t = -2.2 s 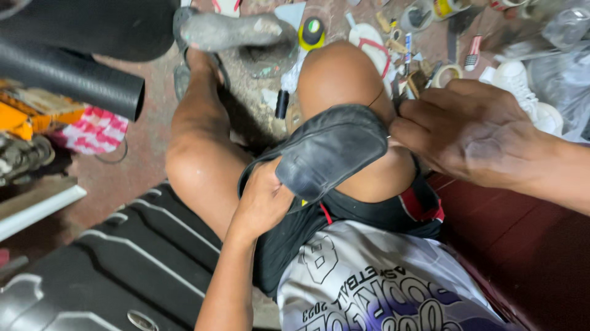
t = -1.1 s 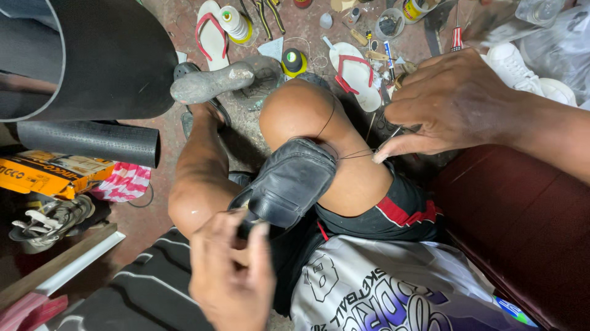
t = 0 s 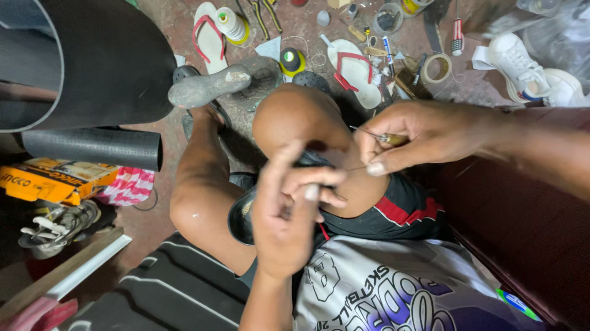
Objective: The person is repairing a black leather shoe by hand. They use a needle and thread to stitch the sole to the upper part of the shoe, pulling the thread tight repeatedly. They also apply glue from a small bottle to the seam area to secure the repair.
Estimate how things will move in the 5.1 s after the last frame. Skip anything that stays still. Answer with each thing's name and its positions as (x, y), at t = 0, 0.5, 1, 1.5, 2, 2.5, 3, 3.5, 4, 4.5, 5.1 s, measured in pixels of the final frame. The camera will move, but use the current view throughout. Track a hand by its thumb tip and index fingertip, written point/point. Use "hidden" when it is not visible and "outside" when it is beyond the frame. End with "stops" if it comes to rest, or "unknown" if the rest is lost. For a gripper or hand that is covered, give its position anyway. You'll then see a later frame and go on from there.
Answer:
black leather shoe: (258, 200) (275, 192) (268, 199) (264, 201) (319, 179) (308, 168) (308, 170) (314, 165) (317, 168) stops
wooden-handled stitching awl: (387, 139) (374, 169) (383, 163) (392, 158) (401, 152) (373, 131) (373, 131) (379, 120) (374, 126) (378, 130) (380, 129)
black sewing thread: (355, 169) (345, 178) (355, 180) (362, 181) (325, 211) (299, 231) (299, 230) (240, 247) (224, 263) (227, 260) (253, 249)
left hand: (314, 185)/(295, 141) (375, 193)/(332, 130) (375, 195)/(317, 127) (368, 190)/(310, 124) (249, 263)/(237, 256) (310, 230)/(294, 212) (291, 241)/(293, 259) (180, 289)/(194, 307) (263, 246)/(252, 229) (270, 232)/(267, 251) (232, 271)/(225, 272)
right hand: (371, 175)/(382, 175) (357, 185)/(373, 173) (450, 91)/(438, 67) (392, 174)/(368, 145) (386, 191)/(357, 128) (353, 164)/(344, 111) (353, 163)/(342, 109) (352, 147)/(347, 102) (350, 155)/(345, 115) (355, 159)/(344, 115) (356, 159)/(344, 107)

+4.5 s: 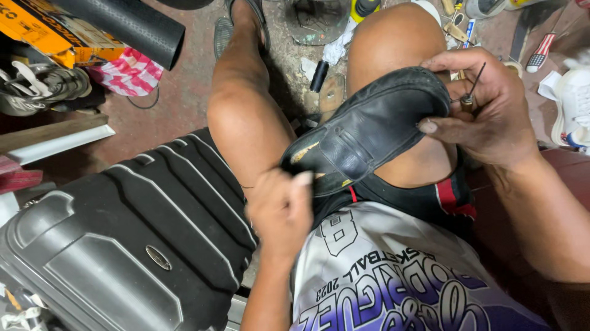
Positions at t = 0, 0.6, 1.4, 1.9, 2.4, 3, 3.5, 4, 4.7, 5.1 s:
black leather shoe: (367, 131) (370, 129) (367, 129) (331, 146) (329, 149) (342, 146) (359, 151) (343, 160) (319, 168) (323, 165)
wooden-handled stitching awl: (467, 100) (473, 99) (462, 104) (468, 102) (472, 106) (417, 149) (467, 81) (472, 120) (375, 190) (348, 195)
black sewing thread: (248, 188) (262, 191) (255, 188) (408, 110) (414, 122) (421, 79) (302, 205) (349, 160) (417, 94) (417, 94)
left hand: (302, 175)/(292, 193) (236, 206)/(228, 204) (320, 177)/(299, 196) (287, 173)/(292, 186) (292, 175)/(298, 174) (317, 186)/(297, 209) (278, 186)/(273, 180) (314, 188)/(344, 138) (284, 156)/(314, 139) (286, 163)/(315, 133)
right hand: (421, 126)/(436, 72) (425, 126)/(441, 62) (414, 135)/(425, 70) (441, 154)/(430, 52) (438, 119)/(444, 116) (374, 139)/(405, 139) (452, 78)/(446, 104) (469, 99)/(446, 119) (401, 197)/(379, 174) (382, 207)/(357, 188)

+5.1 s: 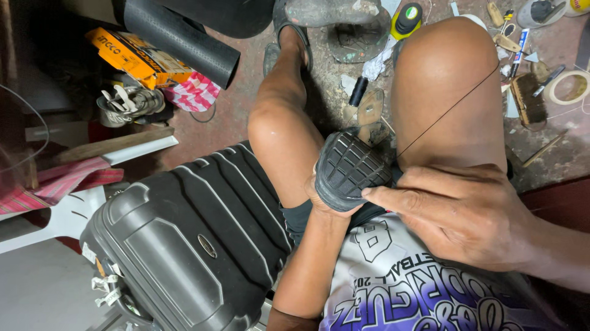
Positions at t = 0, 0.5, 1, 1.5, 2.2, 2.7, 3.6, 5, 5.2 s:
black leather shoe: (350, 170) (352, 161) (353, 148) (356, 145) (381, 152) (379, 147) (368, 150) (362, 156) (367, 157)
wooden-handled stitching awl: (365, 197) (383, 184) (417, 163) (427, 162) (521, 141) (526, 133) (473, 144) (436, 143) (448, 149)
black sewing thread: (442, 112) (442, 112) (442, 112) (442, 112) (284, 199) (280, 201) (450, 96) (446, 100) (445, 100)
left hand: (315, 167)/(343, 141) (342, 186)/(351, 142) (396, 167)/(390, 147) (408, 164)/(403, 148) (265, 212)/(270, 210) (356, 197)/(344, 180) (348, 169)/(354, 155) (359, 173)/(365, 158) (359, 175)/(368, 155)
right hand: (399, 210)/(372, 190) (426, 221)/(397, 177) (448, 186)/(428, 156) (443, 169)/(433, 163) (508, 145)/(487, 136) (507, 142)/(490, 136) (498, 153)/(469, 136) (451, 166)/(445, 156) (468, 168)/(464, 153)

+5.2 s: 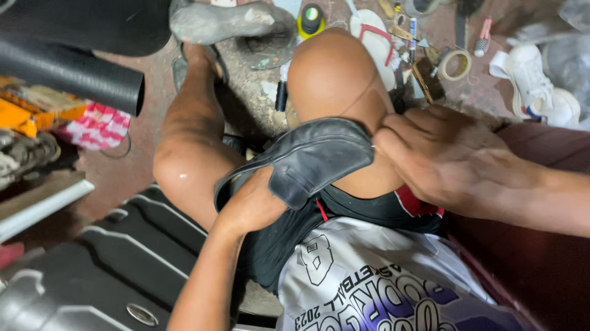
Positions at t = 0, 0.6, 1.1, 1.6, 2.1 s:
black leather shoe: (304, 164) (302, 161) (297, 164) (282, 170) (307, 160)
wooden-handled stitching awl: (376, 145) (402, 129) (444, 113) (410, 155) (394, 139)
black sewing thread: (364, 95) (357, 90) (383, 138) (385, 147) (359, 156)
left hand: (300, 185)/(306, 161) (292, 187)/(291, 194) (259, 201)/(258, 186) (383, 159)/(378, 151) (317, 153)/(306, 106)
right hand: (397, 160)/(390, 147) (380, 152)/(431, 123) (424, 147)/(485, 110) (423, 202)/(406, 155) (367, 171)/(368, 167)

